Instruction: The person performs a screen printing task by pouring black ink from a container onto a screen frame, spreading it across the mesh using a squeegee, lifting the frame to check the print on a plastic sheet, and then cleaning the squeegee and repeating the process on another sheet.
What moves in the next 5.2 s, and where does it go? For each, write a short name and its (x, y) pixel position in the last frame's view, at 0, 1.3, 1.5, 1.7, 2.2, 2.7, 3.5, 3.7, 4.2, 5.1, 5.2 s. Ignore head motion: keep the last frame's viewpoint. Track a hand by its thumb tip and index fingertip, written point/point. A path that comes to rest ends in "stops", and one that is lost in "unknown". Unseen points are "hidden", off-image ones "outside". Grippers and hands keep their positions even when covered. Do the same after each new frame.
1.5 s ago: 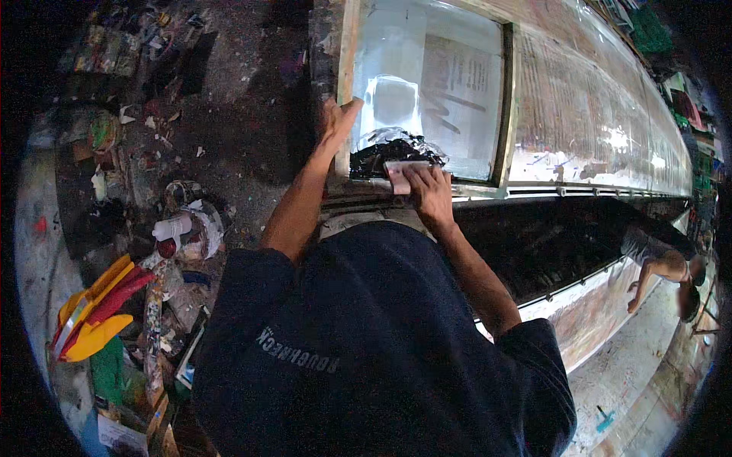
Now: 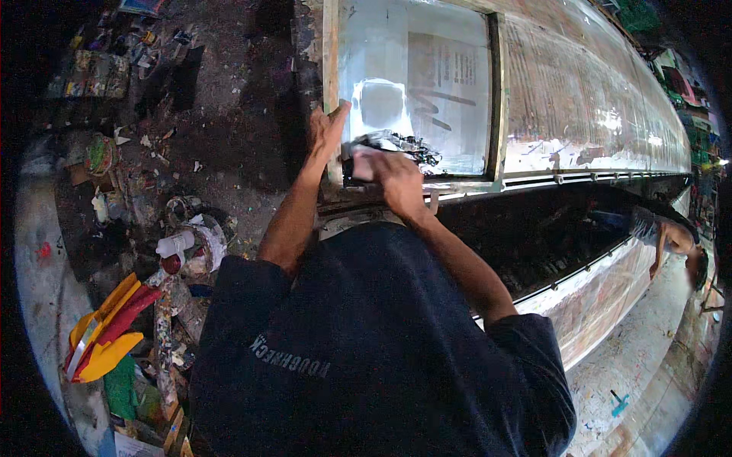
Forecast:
ink-stained pink squeegee: (374, 165) (408, 152) (385, 167) (401, 149) (385, 159) (396, 170) (405, 173) (394, 186) (396, 176) (402, 157) (375, 162)
right hand: (391, 175)/(382, 159) (397, 161)/(405, 149) (392, 167)/(388, 149) (396, 159)/(400, 148) (397, 174)/(389, 158) (397, 182)/(390, 166) (400, 179)/(406, 176) (399, 191)/(398, 188) (400, 186)/(393, 166) (406, 169)/(404, 155) (389, 170)/(385, 157)

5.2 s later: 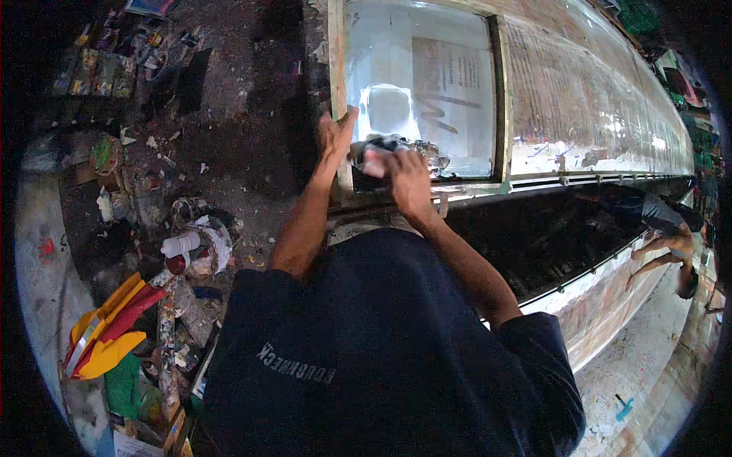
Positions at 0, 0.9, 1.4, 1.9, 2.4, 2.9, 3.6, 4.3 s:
ink-stained pink squeegee: (383, 163) (434, 167) (442, 150) (405, 155) (375, 158) (372, 166) (380, 154) (395, 170)
right hand: (397, 172)/(393, 158) (444, 173)/(435, 157) (442, 160)/(438, 150) (404, 166)/(406, 155) (394, 168)/(385, 149) (390, 175)/(383, 157) (391, 165)/(394, 151) (415, 173)/(408, 154)

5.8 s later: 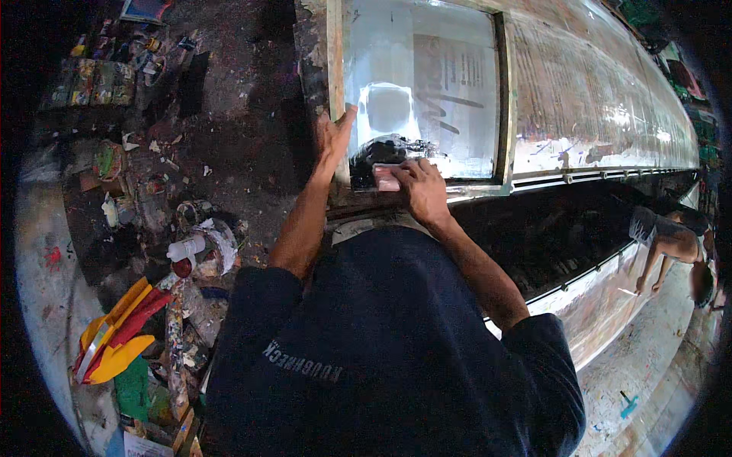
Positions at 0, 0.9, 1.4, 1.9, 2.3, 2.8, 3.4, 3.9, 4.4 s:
wooden screen printing frame: (422, 85) (422, 82) (405, 82) (394, 86) (393, 93) (393, 88) (390, 88) (389, 91) (390, 81)
ink-stained pink squeegee: (395, 176) (400, 192) (393, 180) (379, 182) (380, 179) (381, 182) (378, 169) (381, 185) (379, 183)
left hand: (352, 108)/(338, 110) (348, 111)/(336, 113) (339, 115)/(325, 121) (326, 122)/(309, 119) (328, 125)/(311, 125) (343, 119)/(340, 102) (343, 126)/(350, 109) (327, 121)/(312, 117) (320, 117)/(302, 111)
right hand: (409, 187)/(401, 171) (513, 133)/(507, 142) (489, 128)/(491, 133) (476, 131)/(484, 132) (481, 145)/(489, 144) (399, 197)/(390, 172) (383, 172)/(377, 157) (392, 192)/(383, 172) (484, 118)/(486, 126)

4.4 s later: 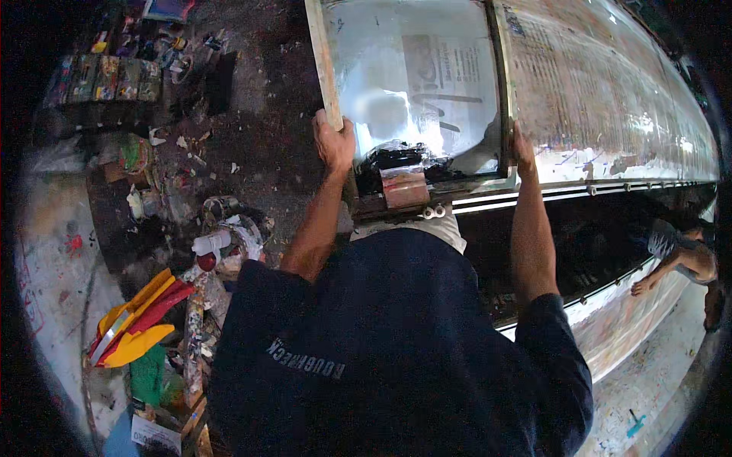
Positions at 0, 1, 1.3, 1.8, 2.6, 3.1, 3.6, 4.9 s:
wooden screen printing frame: (416, 85) (483, 65) (464, 45) (468, 46) (467, 33) (461, 32) (464, 33) (466, 21)
ink-stained pink squeegee: (405, 187) (428, 172) (412, 133) (402, 131) (408, 137) (403, 144) (397, 151) (392, 100)
left hand: (347, 119)/(328, 113) (293, 138)/(345, 137) (308, 160)/(320, 131) (312, 139)/(315, 131) (337, 140)/(336, 136) (312, 157)/(326, 138) (325, 152)/(337, 141) (291, 94)/(312, 93)
right hand: (510, 124)/(513, 132) (599, 148)/(584, 161) (581, 139)/(568, 146) (574, 140)/(561, 140) (571, 134)/(553, 145) (572, 133)/(556, 141) (573, 133)/(555, 141) (574, 133)/(558, 134)

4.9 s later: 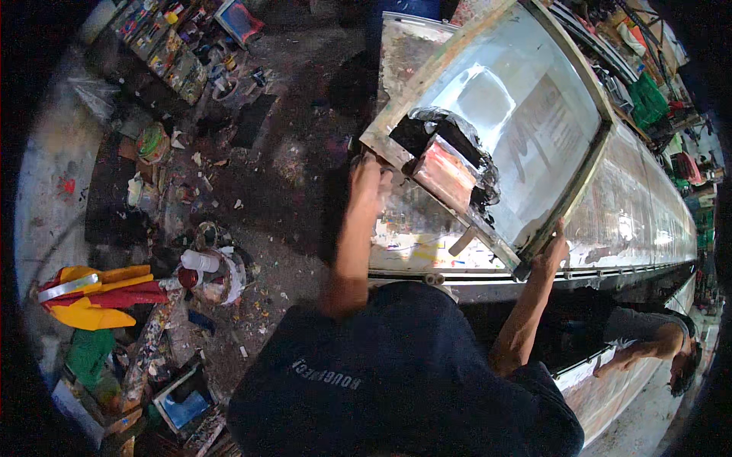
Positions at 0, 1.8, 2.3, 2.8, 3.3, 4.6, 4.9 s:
wooden screen printing frame: (503, 128) (408, 163) (415, 172) stops
ink-stained pink squeegee: (446, 173) (370, 252) (377, 252) (378, 254) stops
left hand: (365, 144)/(380, 150) (309, 236)/(333, 236) (315, 239)/(336, 241) (320, 232)/(344, 234) (316, 239)/(338, 245) (319, 237)/(339, 244) (323, 244)/(336, 248)
right hand: (561, 219)/(548, 220) (495, 210)/(481, 222) (482, 217)/(483, 220) stops

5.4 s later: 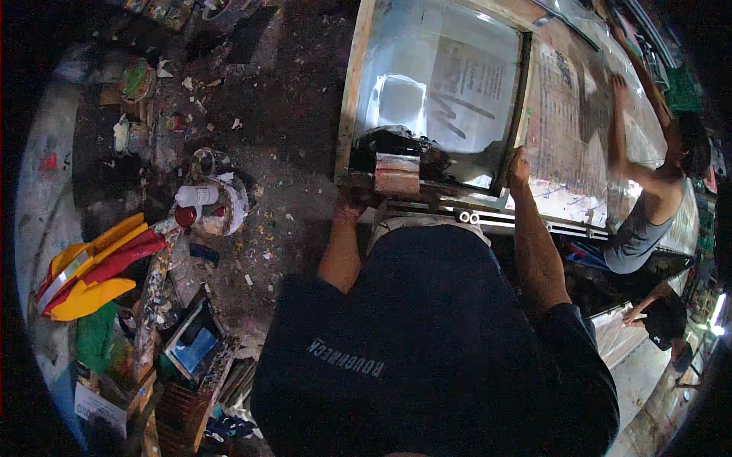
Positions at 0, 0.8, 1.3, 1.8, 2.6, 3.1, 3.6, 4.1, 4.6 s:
ink-stained pink squeegee: (397, 174) (400, 164) (399, 163) (394, 161) (393, 163) (398, 162) (401, 170) (411, 178) (420, 182)
left hand: (363, 183)/(365, 175) (358, 180)/(358, 170) (345, 180)/(349, 181) (341, 174)/(345, 173) (342, 178)/(348, 168) (344, 173)/(355, 164) (347, 156)/(362, 148) (358, 152)/(375, 146) (301, 203)/(314, 189)
right hand: (518, 146)/(504, 153) (513, 148)/(508, 147) (514, 142)/(503, 149) (514, 140)/(504, 146) (503, 148)/(505, 142) (508, 144)/(502, 150) (517, 149)/(504, 159) (517, 154)/(509, 159) (520, 162)/(515, 163)

